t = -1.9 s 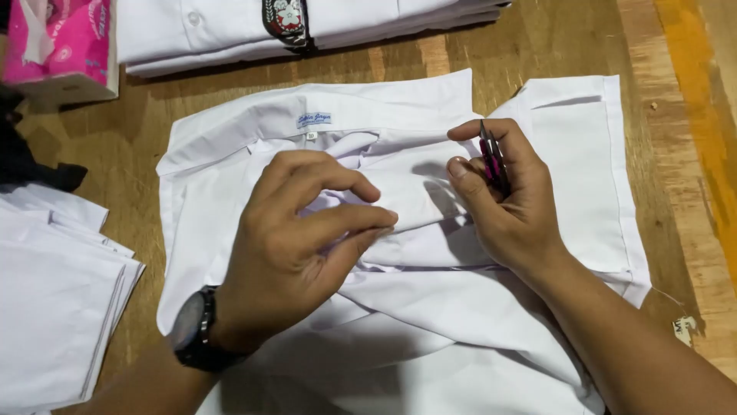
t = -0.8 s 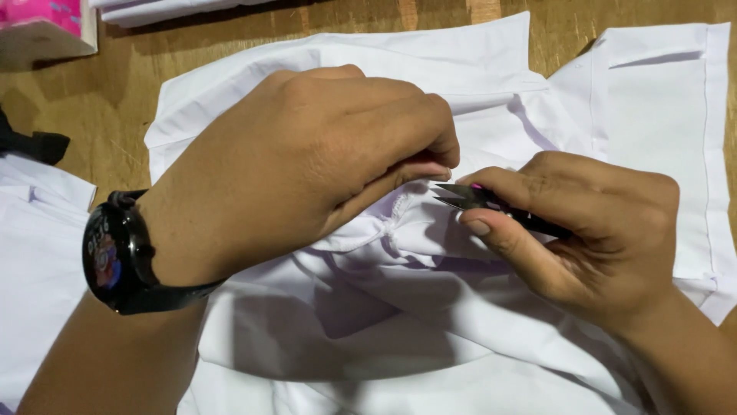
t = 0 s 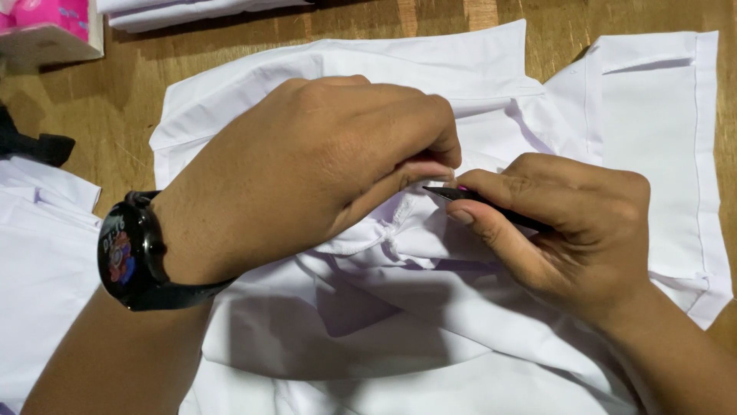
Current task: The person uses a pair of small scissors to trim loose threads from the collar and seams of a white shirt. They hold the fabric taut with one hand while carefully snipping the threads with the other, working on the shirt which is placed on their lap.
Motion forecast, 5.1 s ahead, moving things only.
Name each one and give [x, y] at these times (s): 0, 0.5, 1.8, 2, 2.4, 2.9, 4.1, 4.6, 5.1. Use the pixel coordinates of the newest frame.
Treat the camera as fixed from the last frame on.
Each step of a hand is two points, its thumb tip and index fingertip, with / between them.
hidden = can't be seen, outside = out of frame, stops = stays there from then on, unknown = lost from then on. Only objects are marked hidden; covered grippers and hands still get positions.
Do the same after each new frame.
pink and black thread snips: [474, 199] [542, 143] [495, 218] [493, 230] [501, 231] [497, 221] [504, 220] [495, 166] [497, 164]
white shirt with blue collar label: [432, 265] [416, 257] [406, 257] [400, 255] [405, 255] [400, 253] [405, 246] [413, 239] [420, 242]
left hand: [447, 173]/[428, 163] [462, 179]/[462, 178] [389, 192]/[386, 186] [388, 186]/[385, 183] [392, 200]/[395, 198] [380, 224]/[384, 220] [374, 179]/[383, 178] [390, 154]/[415, 135] [388, 192]/[374, 195]
right hand: [458, 210]/[460, 186] [481, 192]/[470, 165] [442, 241]/[442, 205] [462, 250]/[439, 222] [461, 246]/[444, 224] [466, 271]/[453, 208] [467, 247]/[473, 196] [463, 190]/[456, 178] [468, 184]/[458, 179]

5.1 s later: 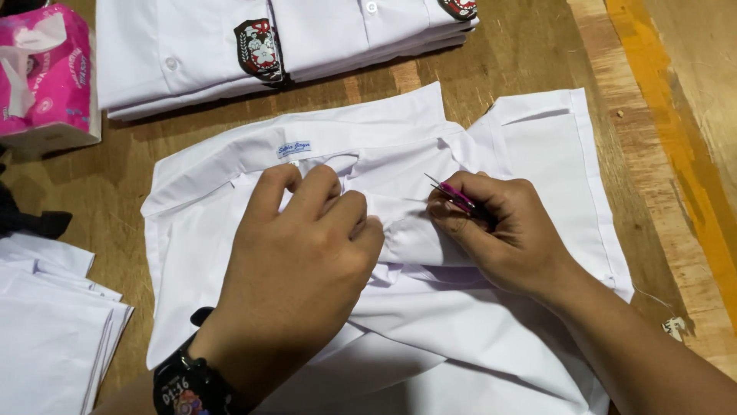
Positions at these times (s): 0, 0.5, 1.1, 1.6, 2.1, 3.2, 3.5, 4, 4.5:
pink and black thread snips: [461, 201] [470, 195] [479, 224] [502, 217] [463, 244] [451, 246] [451, 245] [443, 246] [436, 239]
left hand: [362, 233]/[351, 237] [378, 224]/[382, 232] [382, 228]/[384, 230] [398, 250]/[408, 253] [395, 231]/[401, 235] [401, 236]/[401, 237] [402, 234]/[402, 232] [397, 219]/[401, 226] [402, 221]/[399, 223]
right hand: [438, 220]/[428, 216] [447, 214]/[438, 212] [457, 238]/[461, 209] [480, 234]/[481, 193] [448, 264]/[447, 230] [436, 260]/[430, 237] [434, 255]/[434, 240] [423, 261]/[423, 230] [416, 254]/[410, 223]

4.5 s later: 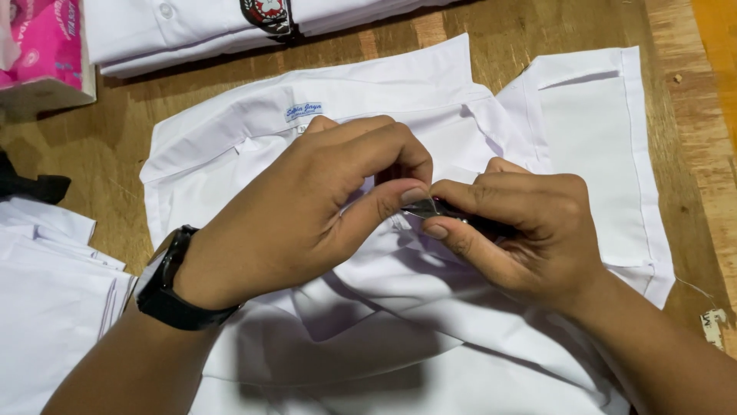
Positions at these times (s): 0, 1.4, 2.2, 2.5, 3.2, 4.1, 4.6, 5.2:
pink and black thread snips: [455, 214] [532, 198] [591, 120] [491, 170] [466, 219] [529, 124] [625, 111] outside
white shirt with blue collar label: [405, 265] [373, 271] [413, 246] [404, 249] [387, 256] [381, 241] [393, 257] [387, 265]
left hand: [420, 192]/[416, 195] [423, 196]/[421, 203] [421, 264]/[418, 245] [447, 231]/[441, 186] [447, 236]/[438, 196] [329, 102]/[297, 61] [308, 97]/[269, 20] [270, 173]/[268, 168]
right hand: [431, 229]/[427, 196] [465, 207]/[462, 197] [544, 153]/[533, 144] [477, 216]/[479, 185] [479, 238]/[450, 215] [489, 154]/[511, 151] [558, 155]/[561, 143] outside

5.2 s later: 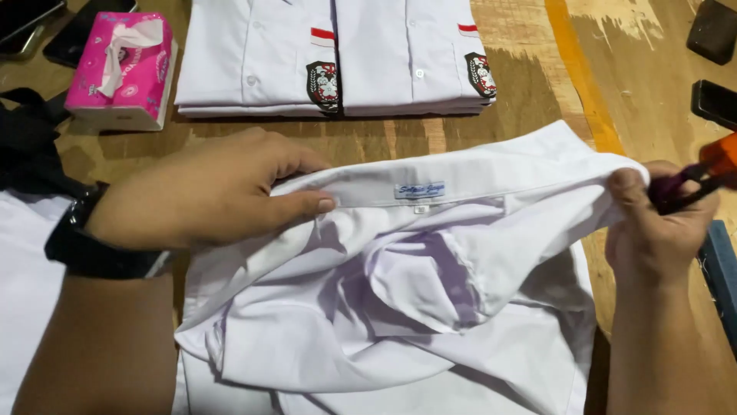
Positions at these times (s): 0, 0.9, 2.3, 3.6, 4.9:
pink and black thread snips: [682, 190] [504, 252] [594, 312] [538, 261] [536, 251]
white shirt with blue collar label: [391, 300] [384, 288] [405, 294] stops
left hand: [324, 205]/[311, 201] [313, 84]/[255, 34] [407, 221]/[410, 201] [402, 208]/[400, 218] [405, 166]/[391, 168]
right hand: [625, 180]/[640, 183] [464, 273]/[461, 251] [514, 267]/[523, 263] [508, 298]/[483, 260] [482, 275]/[489, 257]

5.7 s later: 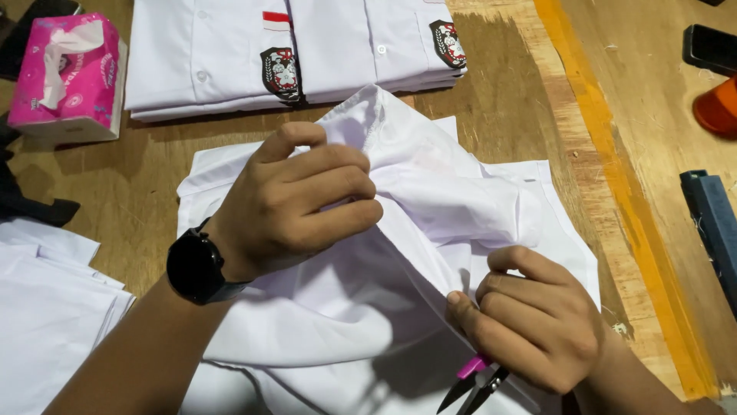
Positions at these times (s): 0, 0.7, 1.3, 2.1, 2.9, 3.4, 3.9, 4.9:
pink and black thread snips: [477, 380] [417, 372] [516, 274] [489, 275] [467, 250] [446, 243] [438, 238] [508, 228]
white shirt with blue collar label: [380, 282] [372, 283] [367, 295] [370, 296] [377, 290] [396, 280] [397, 280] [401, 287]
left hand: [377, 192]/[366, 208] [392, 234]/[391, 203] [417, 265]/[439, 211] [429, 254]/[437, 251] [408, 222]/[416, 214] [409, 223]/[413, 213] [410, 224]/[414, 215] [425, 246]/[426, 239]
right hand: [443, 306]/[455, 312] [420, 384]/[422, 370] [435, 269]/[453, 240] [442, 272]/[449, 262] [443, 250]/[461, 218] [427, 244]/[447, 216] [427, 245]/[442, 219] [455, 270]/[451, 223]

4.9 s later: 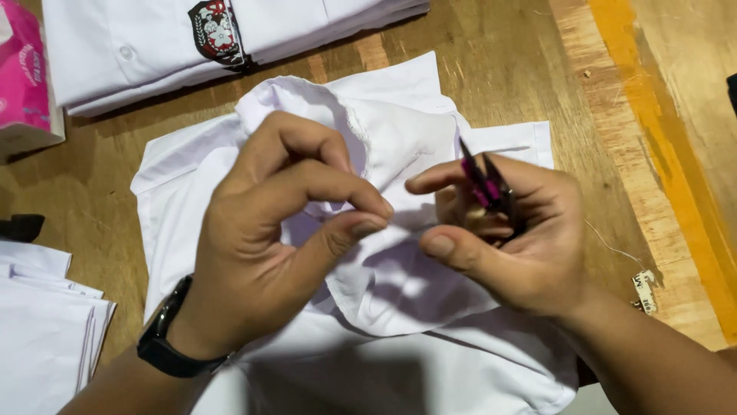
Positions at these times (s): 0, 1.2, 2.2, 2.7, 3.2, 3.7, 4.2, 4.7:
pink and black thread snips: [488, 187] [466, 194] [449, 309] [580, 156] [563, 256] [590, 150] [674, 16] hidden
white shirt with blue collar label: [351, 277] [348, 281] [321, 292] [334, 291] [289, 311] [367, 270] [411, 249] [357, 283]
left hand: [377, 225]/[380, 215] [381, 222]/[384, 167] [312, 168]/[301, 201] [265, 172]/[260, 151] [253, 167]/[247, 142] [282, 161]/[238, 90] [300, 185]/[263, 170] [263, 238]/[244, 207]
right hand: [427, 245]/[421, 189] [430, 223]/[426, 208] [427, 250]/[430, 244] [534, 140]/[545, 158] [489, 227]/[501, 204] [546, 158]/[535, 127] [622, 48]/[635, 44] [729, 8]/[734, 71]

